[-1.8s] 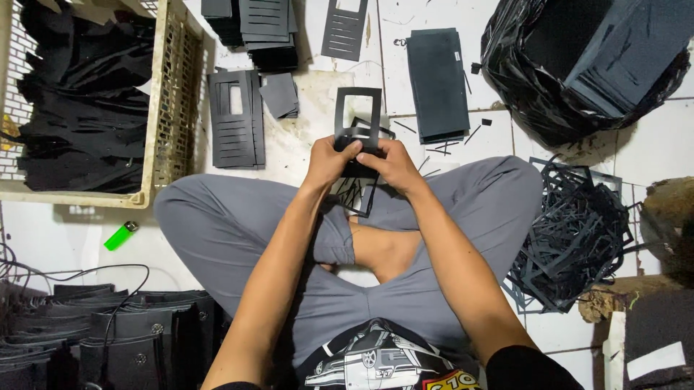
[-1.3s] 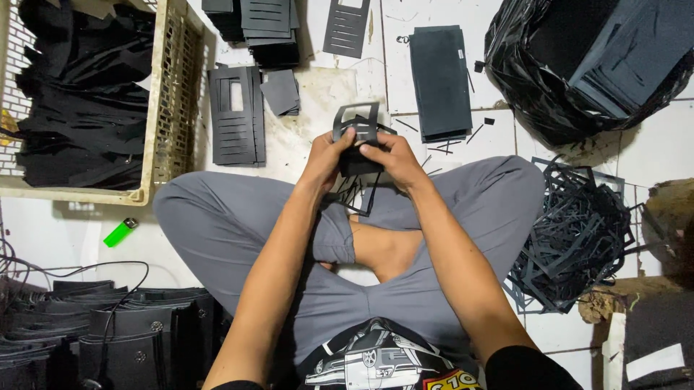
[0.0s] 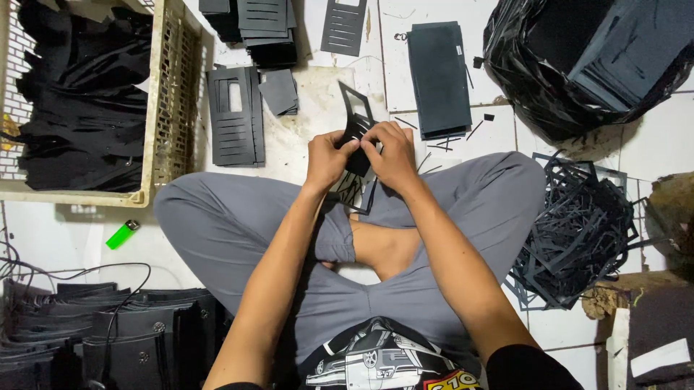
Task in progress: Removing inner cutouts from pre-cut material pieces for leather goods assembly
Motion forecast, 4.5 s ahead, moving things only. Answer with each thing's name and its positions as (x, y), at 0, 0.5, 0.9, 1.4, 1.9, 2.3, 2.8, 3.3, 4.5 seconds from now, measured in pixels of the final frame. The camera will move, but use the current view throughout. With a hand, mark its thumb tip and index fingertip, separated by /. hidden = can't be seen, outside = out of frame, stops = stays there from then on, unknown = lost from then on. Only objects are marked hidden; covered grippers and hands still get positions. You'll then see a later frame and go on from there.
left hand: (356, 143)/(355, 137) (361, 146)/(357, 122) (360, 147)/(357, 121) (363, 147)/(361, 152) (361, 140)/(359, 140) (350, 123)/(359, 126) (362, 135)/(363, 129) (359, 138)/(359, 138) (355, 141)/(363, 146)
right hand: (360, 142)/(364, 143) (366, 142)/(364, 144) (365, 143)/(364, 145) (367, 143)/(366, 143) (387, 129)/(383, 128) (386, 128)/(374, 125) (372, 137)/(370, 140) (366, 140)/(365, 143) (359, 153)/(366, 157)

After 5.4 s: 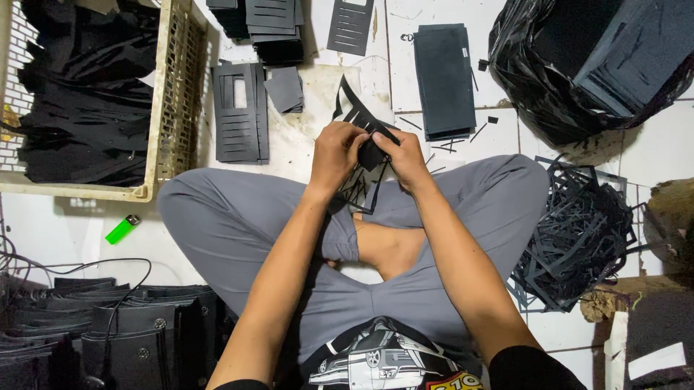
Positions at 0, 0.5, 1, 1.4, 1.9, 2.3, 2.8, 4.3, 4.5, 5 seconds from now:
left hand: (368, 135)/(365, 136) (367, 147)/(362, 160) (365, 138)/(363, 137) (361, 139)/(364, 141) (364, 131)/(362, 125) (348, 123)/(352, 121) (370, 137)/(370, 130) (366, 138)/(367, 139) stops
right hand: (372, 133)/(372, 139) (402, 115)/(394, 117) (372, 138)/(376, 138) (367, 140)/(368, 146) (371, 137)/(368, 138) (389, 124)/(382, 123) (373, 138)/(376, 129) (365, 151)/(367, 152) (363, 147)/(368, 155) (369, 140)/(370, 140)

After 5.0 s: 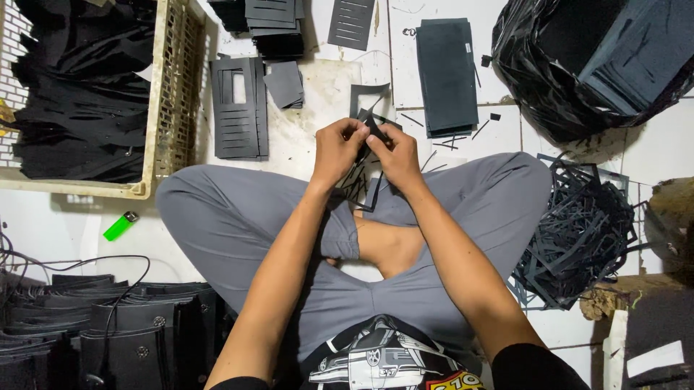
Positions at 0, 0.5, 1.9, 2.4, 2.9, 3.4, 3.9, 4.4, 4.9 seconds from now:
black slotted leather panel with window: (370, 120) (366, 125) (369, 118) (299, 103) (245, 115) stops
black border offcut with thin strips: (364, 166) (364, 166) (364, 166) (364, 166) (364, 166) (364, 158) (367, 161) (547, 210) (601, 251)
left hand: (363, 131)/(365, 134) (357, 133)/(363, 140) (348, 115)/(351, 127) (271, 135)/(270, 123) (241, 133)/(232, 114) (336, 175)/(332, 165) (367, 173)/(364, 165) (562, 224)/(564, 208) (576, 260)/(591, 249)
right hand: (369, 137)/(370, 137) (365, 149)/(363, 149) (377, 149)/(378, 153) (313, 125)/(309, 115) (343, 143)/(351, 134) (372, 171)/(385, 156) (368, 170)/(367, 160) (547, 218)/(555, 204) (637, 310)/(649, 303)

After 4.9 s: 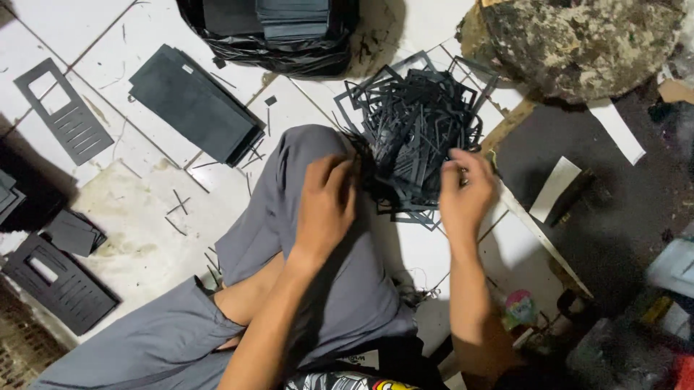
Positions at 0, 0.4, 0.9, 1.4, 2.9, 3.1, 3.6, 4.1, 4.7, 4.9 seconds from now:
black slotted leather panel with window: (196, 104) (196, 104) (196, 104) (175, 104) (177, 217) (185, 220) (191, 215) (209, 217) (200, 197) (193, 211)
small dark rectangular leather cutout: hidden hidden hidden hidden (122, 221) (98, 220) (118, 194) (53, 238) (42, 244) (42, 244)
left hand: (352, 182)/(353, 163) (282, 222)/(277, 197) (174, 237)/(181, 225) (148, 239)/(156, 225) (118, 226)/(139, 222) (128, 228)/(146, 223) (128, 231)/(119, 226) (134, 237)/(141, 229) (118, 223)/(137, 213) (105, 223)/(116, 212)
right hand: (448, 166)/(450, 153) (223, 193)/(229, 166) (192, 168)/(180, 123) (168, 136)/(177, 137) (107, 229)/(105, 223) (103, 221)/(95, 222) (132, 191)/(125, 181) (64, 240)/(61, 217) (146, 193)/(149, 184) (134, 213)/(137, 207)

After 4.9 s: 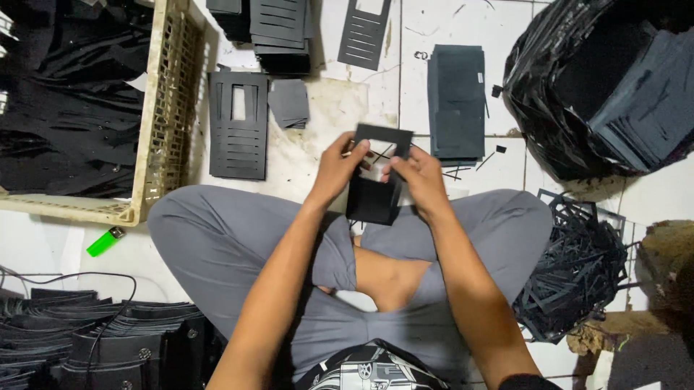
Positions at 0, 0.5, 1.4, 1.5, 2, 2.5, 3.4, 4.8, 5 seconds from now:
black slotted leather panel with window: (378, 174) (364, 182) (360, 205) (362, 196) (366, 179) (367, 185) stops
small dark rectangular leather cutout: (449, 131) (449, 131) (307, 101) (294, 98) stops
left hand: (364, 142)/(364, 137) (366, 152)/(367, 150) (355, 159)/(355, 156) (353, 160)/(353, 155) (365, 146)/(372, 161) (379, 164)/(373, 171) (367, 152)/(372, 154) (351, 143)/(356, 149) (347, 139)/(337, 114)
right hand: (394, 159)/(393, 154) (441, 138)/(459, 126) (318, 111)/(321, 99) (306, 113)/(324, 99) (393, 149)/(392, 130) (388, 162)/(385, 163) (398, 152)/(394, 153) (367, 167)/(364, 168) (381, 157)/(378, 157)

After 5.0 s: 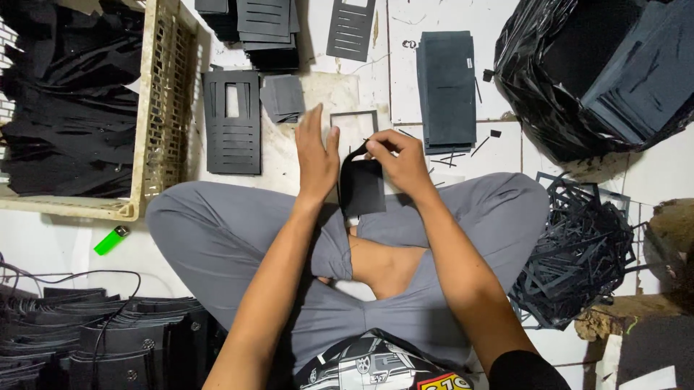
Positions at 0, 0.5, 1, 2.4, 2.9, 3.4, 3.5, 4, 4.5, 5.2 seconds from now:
black slotted leather panel with window: (361, 179) (355, 136) (333, 130) (309, 117) (311, 116) (344, 132) (358, 144) (433, 187) (399, 163) (331, 131)
thin black leather border offcut: (356, 157) (356, 157) (356, 157) (351, 183) (373, 144) (423, 149) (485, 166) (549, 286) hidden hidden
left hand: (333, 130)/(322, 105) (350, 135)/(352, 142) (319, 123)/(321, 111) (310, 122)/(309, 121) (318, 121)/(316, 120) (348, 142)/(344, 139) (363, 150)/(357, 146) (432, 196)/(427, 192) (389, 187)/(385, 182) (316, 140)/(324, 145)
right hand: (369, 145)/(366, 146) (406, 120)/(392, 113) (385, 151)/(381, 170) (365, 209)/(380, 218) (397, 174)/(397, 189) (455, 172)/(446, 171) (509, 193)/(497, 183) (553, 317)/(538, 302) (434, 187)/(459, 153) (337, 145)/(336, 135)

